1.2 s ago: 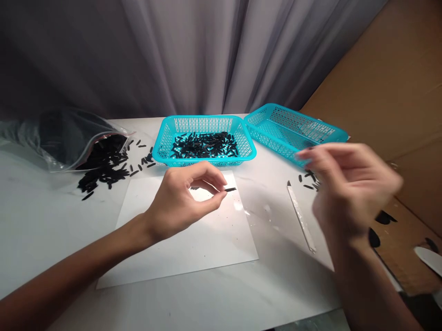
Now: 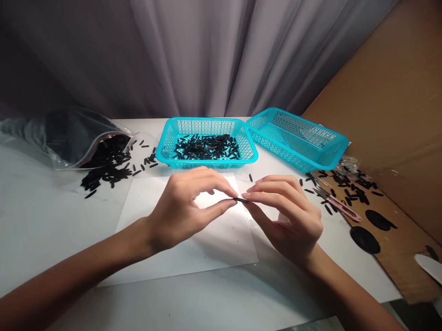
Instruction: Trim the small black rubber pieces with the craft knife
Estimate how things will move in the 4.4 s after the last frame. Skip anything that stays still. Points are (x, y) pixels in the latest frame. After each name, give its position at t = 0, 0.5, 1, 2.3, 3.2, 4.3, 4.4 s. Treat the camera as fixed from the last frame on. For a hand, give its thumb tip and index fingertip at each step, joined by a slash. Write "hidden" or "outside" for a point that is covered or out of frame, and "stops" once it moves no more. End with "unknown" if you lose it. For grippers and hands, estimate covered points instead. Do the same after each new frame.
small black rubber piece: (251, 177) (251, 177) (251, 177) (202, 187) (231, 194) (235, 187) (235, 187)
left hand: (235, 199)/(238, 199) (236, 199)/(236, 201) (236, 199)/(238, 200) (198, 190)/(204, 190) (230, 199)/(235, 195) (226, 175)/(212, 199) (229, 178)/(219, 202)
right hand: (245, 198)/(241, 199) (244, 202)/(242, 203) (245, 200)/(244, 201) (368, 161)/(362, 141) (234, 197)/(233, 200) (238, 189)/(239, 186) (240, 189)/(240, 187)

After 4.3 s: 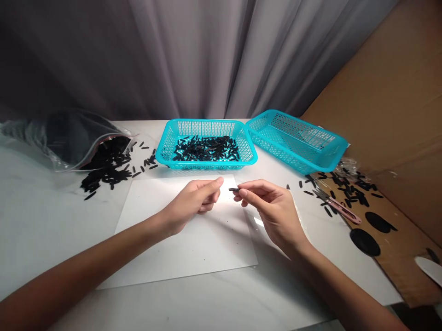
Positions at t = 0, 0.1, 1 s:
small black rubber piece: (234, 189) (235, 189) (240, 199)
left hand: (225, 177)/(212, 201) (228, 180)/(219, 203) (231, 200)/(227, 214)
right hand: (237, 191)/(238, 188) (239, 191)/(239, 189) (240, 203)/(246, 200)

